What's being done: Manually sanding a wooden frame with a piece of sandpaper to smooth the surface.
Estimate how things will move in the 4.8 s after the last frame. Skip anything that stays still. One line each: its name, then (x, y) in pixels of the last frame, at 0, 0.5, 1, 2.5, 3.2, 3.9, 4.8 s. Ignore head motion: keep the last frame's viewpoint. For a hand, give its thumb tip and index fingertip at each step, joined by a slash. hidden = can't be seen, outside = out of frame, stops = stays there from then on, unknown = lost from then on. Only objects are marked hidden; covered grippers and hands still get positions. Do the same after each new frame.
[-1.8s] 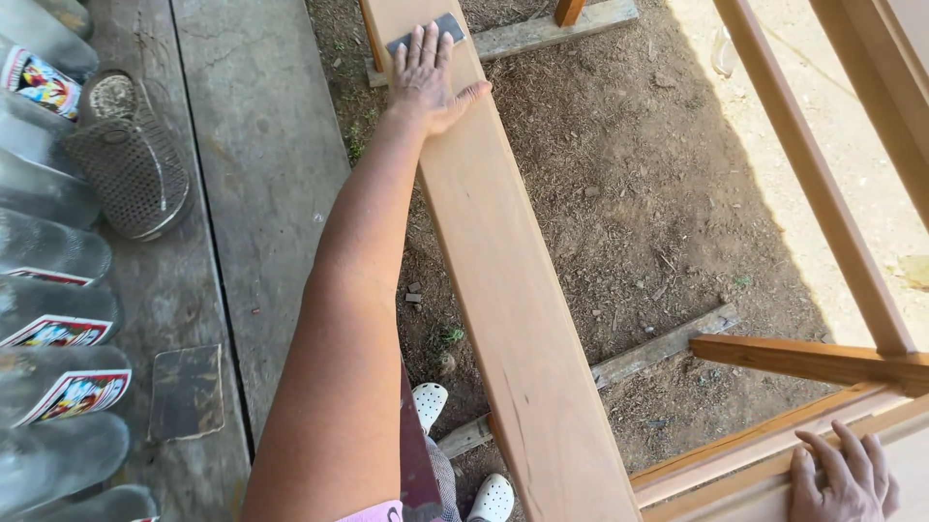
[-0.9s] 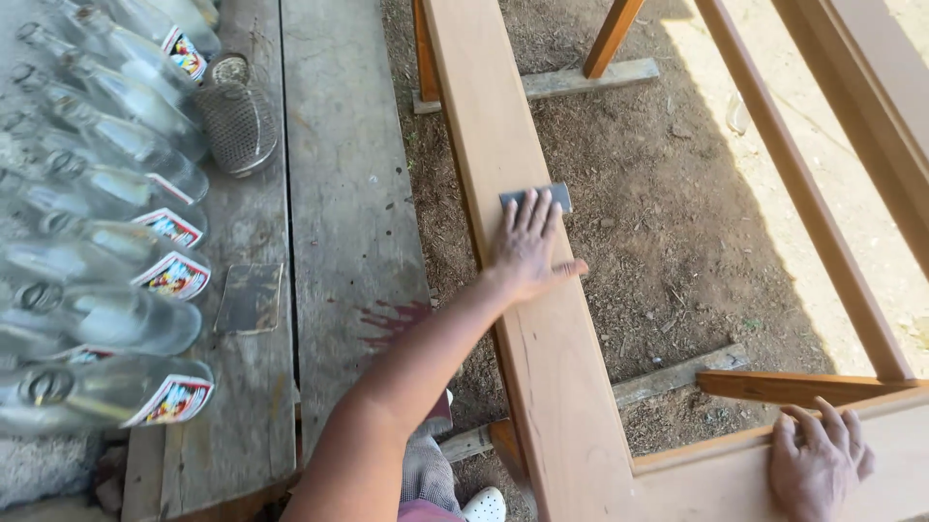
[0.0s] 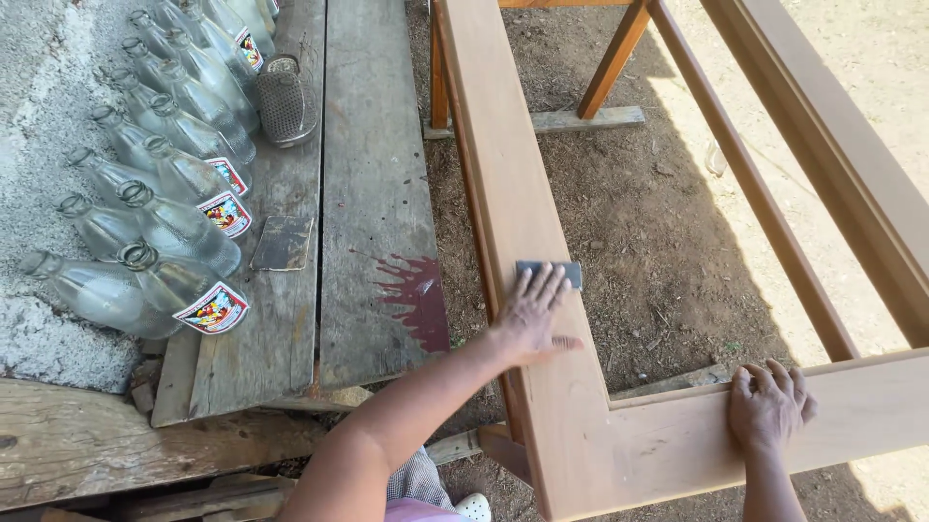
small dark gray sandpaper piece: (549, 276) (591, 352) (533, 159) (517, 308) (522, 274) (579, 341) (574, 368)
left hand: (587, 351)/(569, 283) (587, 436)/(604, 369) (556, 203)/(547, 161) (561, 384)/(528, 311) (561, 347)/(541, 283) (598, 427)/(595, 351) (597, 461)/(588, 374)

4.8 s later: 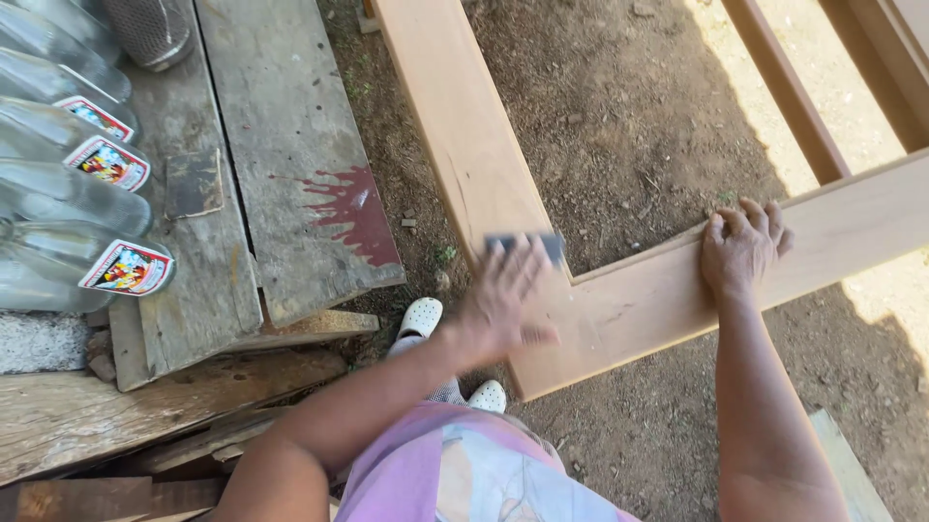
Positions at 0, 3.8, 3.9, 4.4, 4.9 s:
small dark gray sandpaper piece: (524, 249) outside outside (476, 87) (528, 250)
left hand: (558, 337)/(541, 253) outside (495, 11)/outside (537, 142)/(495, 85) (577, 332)/(547, 249)
right hand: (715, 216)/(717, 214) (762, 229)/(761, 225) (737, 228)/(738, 225) (721, 211)/(721, 213) (715, 213)/(716, 212)

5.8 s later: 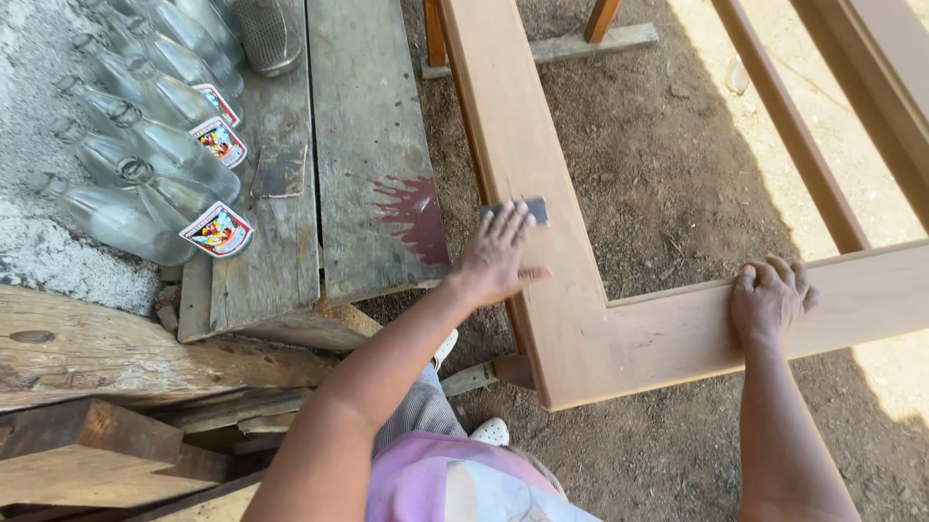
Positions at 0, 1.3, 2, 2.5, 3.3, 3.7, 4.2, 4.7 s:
small dark gray sandpaper piece: (514, 215) (545, 183) (494, 7) outside (530, 119) (591, 284) (561, 309) (507, 205)
left hand: (550, 275)/(529, 214) (573, 237)/(560, 182) (531, 36)/(507, 6) outside (574, 163)/(545, 117) (604, 373)/(604, 295) (553, 395)/(567, 319) (540, 269)/(519, 207)
right hand: (747, 267)/(746, 267) (746, 262)/(745, 258) (756, 322)/(758, 312) (768, 316)/(764, 316) (756, 273)/(755, 275) (749, 266)/(745, 269) stops

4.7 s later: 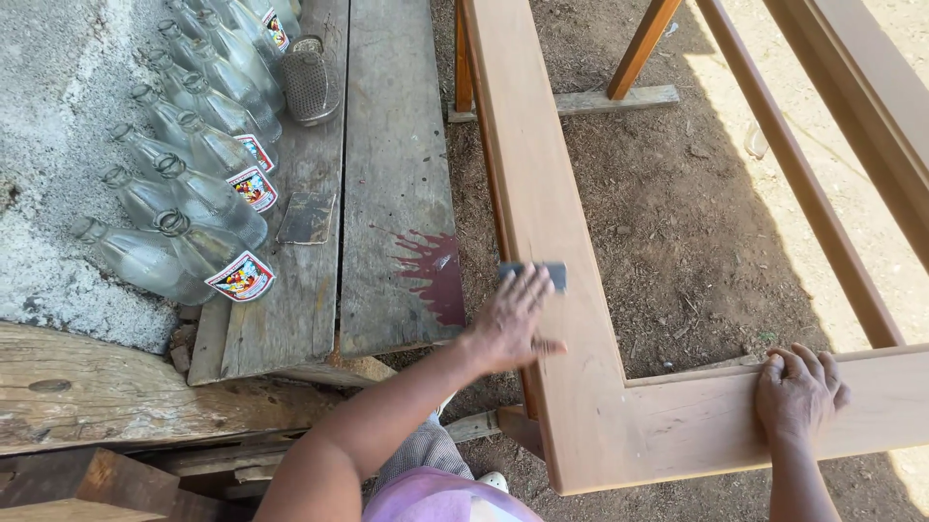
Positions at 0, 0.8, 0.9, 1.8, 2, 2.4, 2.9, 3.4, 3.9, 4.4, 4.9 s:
small dark gray sandpaper piece: (531, 277) (539, 236) (533, 200) (519, 80) (542, 122) (584, 289) (649, 455) (678, 458) (645, 438) (690, 434) (662, 419)
left hand: (562, 347)/(543, 278) (564, 295)/(552, 236) (564, 247)/(548, 199) (559, 113)/(529, 74) (575, 174)/(554, 126) (583, 366)/(595, 298) outside/(656, 476) outside/(685, 475) (617, 511)/(652, 456) (595, 308)/(599, 264) (540, 348)/(535, 285)
right hand: (776, 355)/(771, 355) (777, 357)/(773, 359) (778, 357)/(778, 359) (786, 357)/(775, 360) (785, 354)/(779, 354) (825, 402)/(860, 399) outside outside outside (713, 521)/(753, 506) (641, 458)/(675, 424)

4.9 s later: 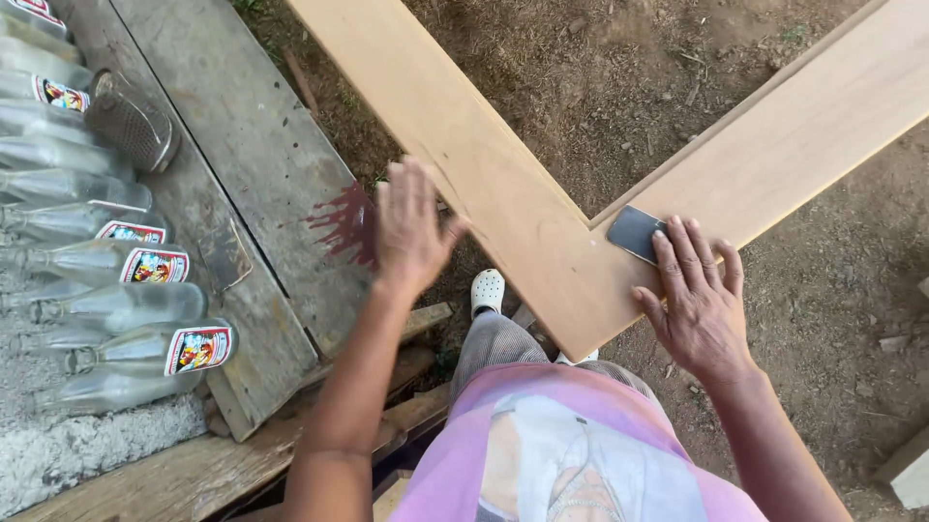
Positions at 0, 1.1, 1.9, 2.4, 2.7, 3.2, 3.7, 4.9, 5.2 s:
small dark gray sandpaper piece: (646, 238) (719, 157) (667, 196) (678, 205) (678, 205) (678, 205) (678, 205) outside (797, 122)
left hand: (489, 242)/(454, 178) (501, 135)/(458, 92) (496, 134)/(455, 93) (496, 132)/(458, 91) (498, 134)/(460, 91) (501, 131)/(466, 87) (504, 131)/(467, 87) (502, 130)/(468, 83) (505, 130)/(472, 81)
right hand: (637, 291)/(661, 236) (664, 223)/(723, 164) (628, 266)/(675, 196) outside/(631, 493) outside outside outside/(691, 521) outside (747, 211)/(774, 131)

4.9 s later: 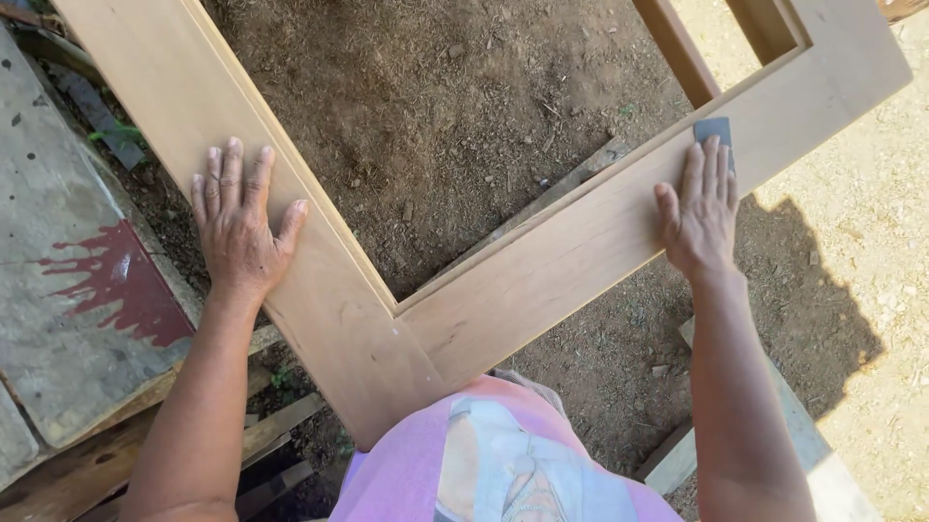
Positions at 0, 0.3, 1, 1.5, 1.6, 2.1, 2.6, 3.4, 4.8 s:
small dark gray sandpaper piece: (714, 148) (568, 250) (806, 87) (849, 62) (851, 65) (692, 131) (490, 272) (734, 83) (832, 97)
right hand: (659, 184)/(699, 143) (521, 325)/(549, 258) (765, 121)/(800, 88) (795, 66)/(849, 56) (805, 67)/(834, 69) (641, 183)/(692, 135) (473, 357)/(472, 279) (697, 132)/(727, 81) (783, 111)/(835, 94)

